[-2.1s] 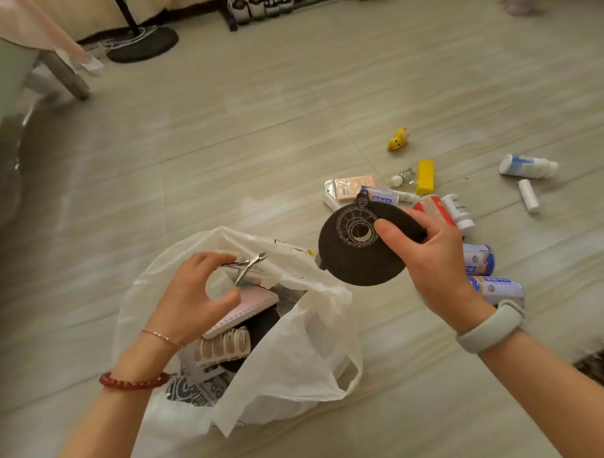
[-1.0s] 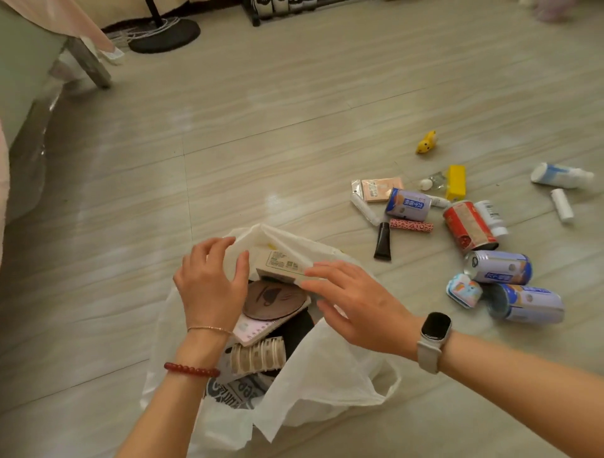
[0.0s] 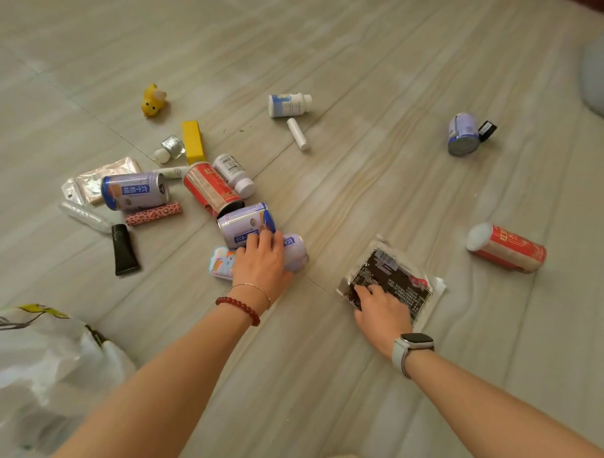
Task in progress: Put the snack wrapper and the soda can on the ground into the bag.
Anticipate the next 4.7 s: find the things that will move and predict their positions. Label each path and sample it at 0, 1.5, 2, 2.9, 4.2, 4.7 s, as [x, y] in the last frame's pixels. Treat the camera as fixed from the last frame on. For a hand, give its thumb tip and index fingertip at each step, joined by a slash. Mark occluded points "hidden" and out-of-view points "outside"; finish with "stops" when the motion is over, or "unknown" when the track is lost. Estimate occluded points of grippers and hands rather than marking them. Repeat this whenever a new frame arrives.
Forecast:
white plastic bag with printed logo: [52, 382] [52, 382] [85, 398] [73, 396] [120, 351] [109, 390]
dark brown snack wrapper: [394, 286] hidden outside outside stops
lavender and blue drink can: [286, 253] outside outside outside hidden hidden
left hand: [289, 271]/[275, 239] outside outside outside outside outside
right hand: [357, 300]/[358, 280] outside outside outside [71, 271]/[71, 251] [132, 295]/[119, 281]

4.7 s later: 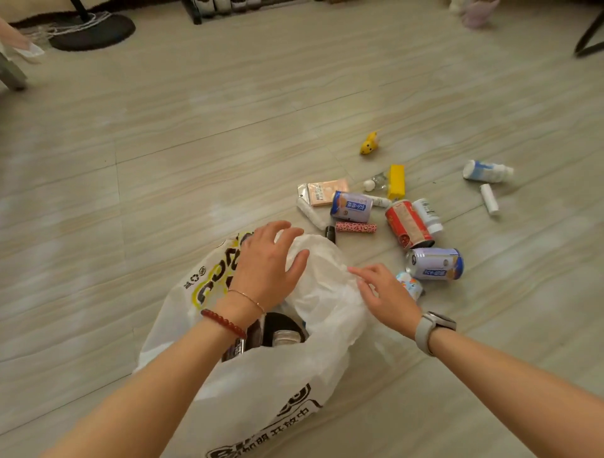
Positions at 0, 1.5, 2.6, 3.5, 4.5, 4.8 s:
white plastic bag with printed logo: [260, 345] [259, 332] stops
lavender and blue drink can: [435, 263] [349, 250] [319, 270] stops
lavender and blue drink can: [351, 207] [351, 207] [351, 207] [354, 207] [301, 288] [284, 302]
red food can: [409, 226] [409, 226] [409, 226] [402, 221] [382, 235] [317, 283]
left hand: [307, 250]/[299, 234] [277, 307]/[262, 248] [288, 265]/[286, 241] [360, 219]/[363, 191] [299, 319]/[291, 283] [254, 287]/[255, 260]
right hand: [359, 282]/[347, 268] [334, 257]/[360, 210] [334, 276]/[325, 251] [396, 253]/[418, 224] [378, 248]/[389, 217] [320, 304]/[324, 252]

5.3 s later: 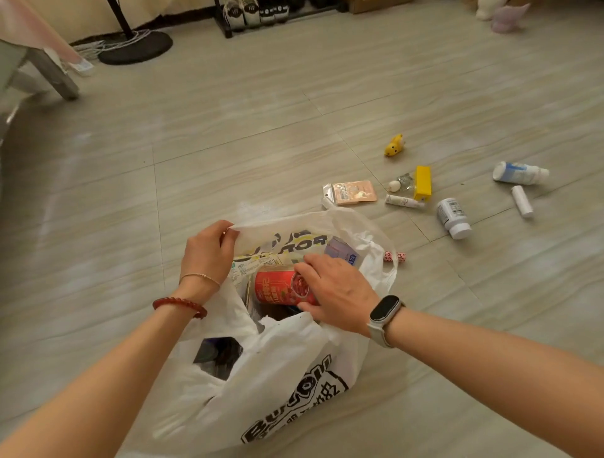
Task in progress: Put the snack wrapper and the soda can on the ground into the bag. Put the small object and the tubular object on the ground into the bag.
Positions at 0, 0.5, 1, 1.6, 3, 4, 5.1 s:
white plastic bag with printed logo: [269, 330] [274, 325] [283, 316] [316, 278] [316, 278] [284, 292] [264, 314]
red food can: [285, 287] [309, 241] [317, 245] stops
white pill bottle: [454, 218] [454, 218] [454, 218] [454, 218] [384, 214] [351, 307] [351, 307]
pink leopard-print tube: [394, 257] [394, 257] [394, 257] [394, 257] [341, 269] [314, 320] [314, 320]
translucent white tube: [334, 207] [334, 207] [334, 207] [334, 207] [334, 207] [334, 207] [352, 195]
black cosmetic tube: [353, 242] [353, 242] [353, 242] [353, 242] [353, 242] [353, 242] [387, 236]
left hand: [231, 224]/[234, 227] [217, 210]/[225, 212] [220, 206]/[224, 226] [397, 160]/[388, 156] [358, 275]/[350, 253] [386, 258]/[369, 264] [353, 200]/[346, 194]
right hand: [302, 308]/[301, 267] [322, 252]/[325, 230] [369, 243]/[371, 248] [443, 227]/[444, 213] [400, 233]/[411, 203] [408, 248]/[400, 237] [395, 238]/[394, 230]

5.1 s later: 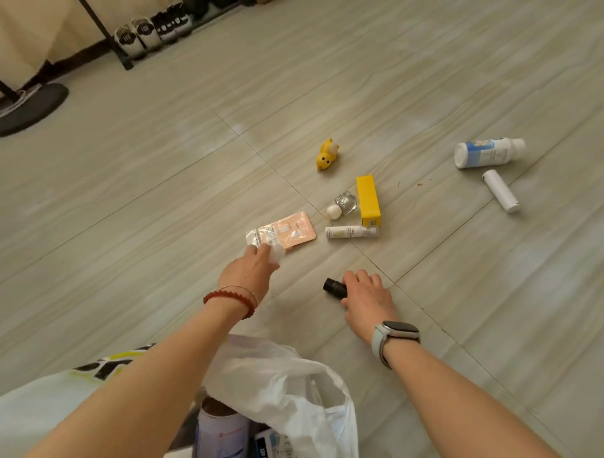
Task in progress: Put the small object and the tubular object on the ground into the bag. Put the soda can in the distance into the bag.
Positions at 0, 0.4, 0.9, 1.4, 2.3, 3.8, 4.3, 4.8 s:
translucent white tube: [272, 251] [210, 339] outside hidden hidden hidden hidden hidden
black cosmetic tube: [337, 289] [324, 304] outside hidden hidden hidden hidden hidden
left hand: [274, 258]/[267, 249] [249, 335]/[238, 294] outside/[157, 421] outside unknown
right hand: [346, 292]/[343, 279] [330, 299]/[334, 283] outside/[204, 416] outside/[390, 440] unknown

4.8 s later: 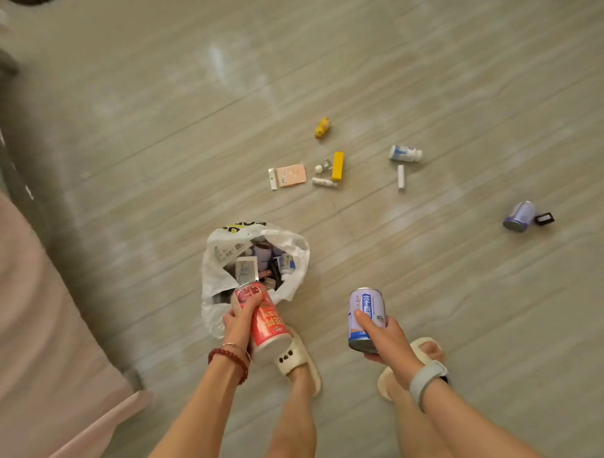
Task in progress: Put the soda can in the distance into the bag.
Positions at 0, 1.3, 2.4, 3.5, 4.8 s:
red food can with white lid: [263, 318] [244, 273] stops
lavender and blue drink can: [366, 320] [275, 261] stops
lavender and blue drink can: [519, 216] [519, 216] [519, 216] [521, 215] [462, 327]
small black jar: [544, 219] [544, 219] [544, 219] [536, 221] [514, 190]
left hand: [269, 291]/[250, 303] [257, 272]/[252, 252] outside [532, 220]/[509, 209] [476, 308]/[443, 337]
right hand: [351, 314]/[361, 317] [285, 265]/[283, 254] outside [536, 220]/[537, 216] [520, 202]/[490, 178]

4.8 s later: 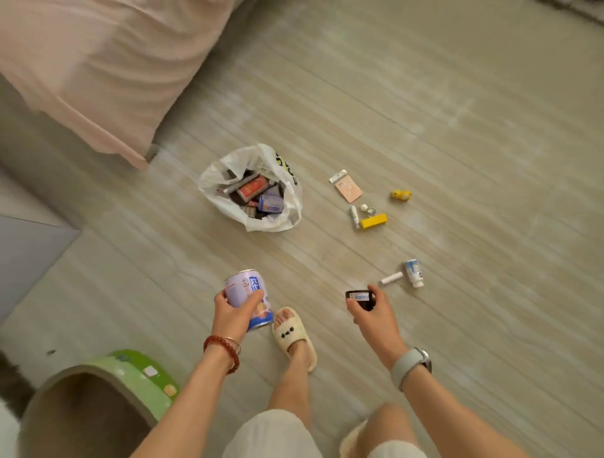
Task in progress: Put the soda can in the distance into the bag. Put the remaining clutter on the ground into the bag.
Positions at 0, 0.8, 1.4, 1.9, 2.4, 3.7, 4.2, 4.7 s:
lavender and blue drink can: [249, 297] [249, 196] [270, 192] stops
small black jar: [360, 299] [266, 175] hidden hidden hidden hidden hidden hidden
slim white stick tube: [392, 278] [392, 278] [392, 278] [392, 278] [392, 278] [357, 224] [261, 187] [237, 190]
white bottle with blue label: [414, 273] [414, 273] [414, 273] [414, 273] [414, 273] [401, 248] [285, 187] [270, 173]
left hand: [261, 292]/[239, 288] [252, 185]/[247, 191] [261, 186]/[255, 186] [282, 189]/[283, 185] [397, 252]/[390, 250] [359, 226]/[356, 229] [262, 190]/[258, 184] [255, 176]/[249, 172]
right hand: [347, 299]/[364, 284] [268, 182]/[269, 184] [273, 184]/[277, 183] [331, 194]/[334, 192] [458, 273]/[456, 275] [394, 255]/[399, 255] [286, 196]/[290, 181] [278, 184]/[273, 174]

